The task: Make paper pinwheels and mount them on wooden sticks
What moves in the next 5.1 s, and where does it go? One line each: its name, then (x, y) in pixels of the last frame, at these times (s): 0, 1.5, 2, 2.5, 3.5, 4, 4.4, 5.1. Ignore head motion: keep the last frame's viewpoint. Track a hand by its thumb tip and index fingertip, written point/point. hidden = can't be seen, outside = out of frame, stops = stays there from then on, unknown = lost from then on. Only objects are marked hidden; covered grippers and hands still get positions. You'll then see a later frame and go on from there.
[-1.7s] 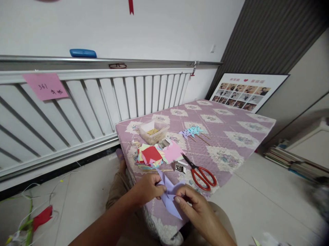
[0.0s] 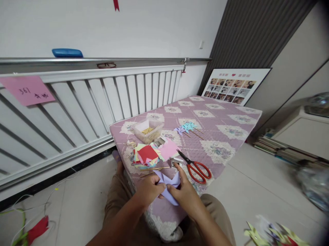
purple paper pinwheel: (168, 186) (162, 175) (162, 175) (161, 175) (162, 182) (165, 183) stops
left hand: (165, 185)/(167, 186) (160, 173)/(160, 173) (160, 173)/(160, 174) (160, 173)/(161, 173) (161, 180)/(161, 182) (164, 188)/(165, 192) (165, 189)/(165, 195) (166, 190)/(167, 196)
right hand: (170, 184)/(173, 162) (177, 167)/(174, 169) (172, 163)/(173, 165) (175, 166)/(179, 171) (174, 186)/(175, 189) (169, 191)/(166, 194) (170, 192)/(167, 193) (172, 193)/(170, 195)

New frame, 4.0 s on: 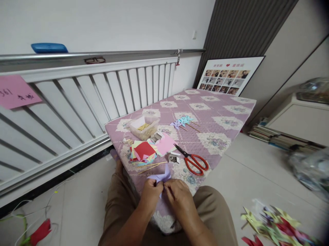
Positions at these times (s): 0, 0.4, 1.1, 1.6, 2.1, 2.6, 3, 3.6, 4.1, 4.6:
purple paper pinwheel: (162, 178) (163, 179) (163, 180) (165, 181) (168, 185) (171, 190) stops
left hand: (162, 182)/(163, 186) (162, 184)/(163, 190) (163, 184)/(164, 191) (163, 186)/(162, 194) (163, 188)/(164, 195) (165, 193)/(167, 197) (163, 196)/(167, 197) (163, 197)/(164, 200) (165, 196)/(167, 199) (166, 195)/(170, 197)
right hand: (167, 185)/(164, 188) (167, 186)/(164, 188) (169, 187)/(167, 189) (169, 188)/(167, 192) (170, 189)/(176, 190) (168, 194)/(165, 187) (169, 194)/(166, 191) (169, 196)/(166, 192) (170, 195)/(168, 195) (167, 193)/(167, 196)

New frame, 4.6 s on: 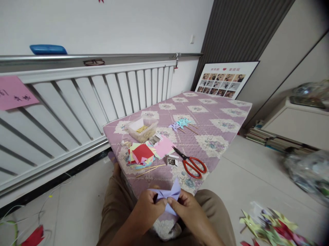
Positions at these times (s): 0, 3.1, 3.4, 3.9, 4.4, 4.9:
purple paper pinwheel: (169, 196) (124, 204) (125, 200) (140, 178) (166, 188) (164, 194)
wooden stick: (147, 172) (148, 167) (159, 176) (167, 186) (170, 187) (174, 188)
left hand: (164, 199)/(168, 200) (124, 199)/(121, 200) (124, 197)/(120, 196) (137, 176)/(138, 170) (162, 182)/(164, 177) (160, 188)/(160, 190)
right hand: (165, 197)/(165, 199) (156, 170)/(154, 172) (167, 184)/(168, 190) (175, 196)/(178, 202) (174, 196)/(170, 197) (176, 191)/(175, 201)

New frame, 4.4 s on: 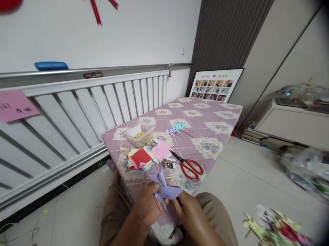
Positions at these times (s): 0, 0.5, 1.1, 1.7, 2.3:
purple paper pinwheel: (163, 189) (161, 194) (161, 191) (159, 194) (155, 195)
wooden stick: (167, 188) (170, 189) (167, 190) (163, 192) (161, 194)
left hand: (159, 183)/(161, 179) (157, 189)/(157, 191) (161, 188)/(159, 189) (156, 191)/(156, 188) (152, 187)/(154, 190)
right hand: (171, 197)/(167, 198) (172, 190)/(172, 201) (168, 198)/(171, 205) (164, 200)/(167, 207) (164, 202)/(163, 207)

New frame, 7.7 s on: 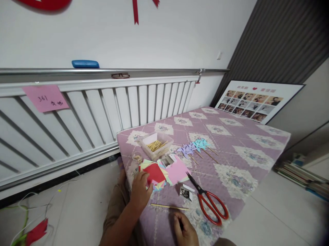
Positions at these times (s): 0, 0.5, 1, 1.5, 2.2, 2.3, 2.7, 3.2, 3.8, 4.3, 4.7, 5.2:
red paper square: (154, 174) (155, 174) (154, 168) (163, 176) (185, 213) (186, 214) (189, 219) (196, 225) (206, 223) (208, 225) stops
left hand: (150, 184)/(151, 176) (151, 182)/(149, 171) (146, 172)/(150, 168) (159, 182)/(157, 183) (177, 218)/(177, 216) (178, 217)/(177, 213) (182, 207)/(181, 212) (187, 208)/(186, 217) (193, 225)/(196, 218) (194, 216)/(194, 219) (200, 217)/(193, 216) (200, 217)/(198, 218)
right hand: (174, 217)/(171, 215) (174, 216)/(171, 216) (173, 217)/(171, 216) (175, 216)/(172, 215) (189, 219)/(186, 216) (191, 219)/(188, 215) (195, 222)/(192, 214) (198, 225)/(191, 215) (202, 224)/(196, 216) (204, 225)/(199, 220) (210, 225)/(204, 218) (206, 224)/(201, 217)

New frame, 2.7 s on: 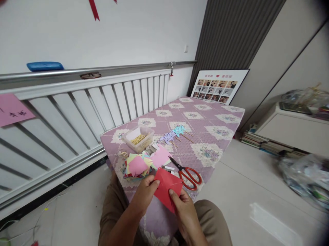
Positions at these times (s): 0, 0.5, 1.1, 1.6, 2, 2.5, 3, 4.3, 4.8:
red paper square: (168, 189) (172, 191) (181, 187) (182, 188) (181, 188) (180, 189) (179, 189) (175, 188) (166, 181)
left hand: (160, 180)/(160, 185) (163, 180)/(163, 187) (170, 191)/(172, 186) (170, 184)/(170, 187) (172, 183)/(167, 184) (173, 183)/(171, 185) (171, 180)/(167, 187) (170, 183)/(170, 184) (159, 185)/(165, 179)
right hand: (170, 188)/(168, 183) (170, 189)/(167, 184) (175, 188)/(172, 185) (176, 188)/(174, 186) (179, 186)/(176, 183) (177, 187)/(175, 183) (177, 186)/(174, 182) (173, 185)/(170, 182) (173, 189)/(166, 191)

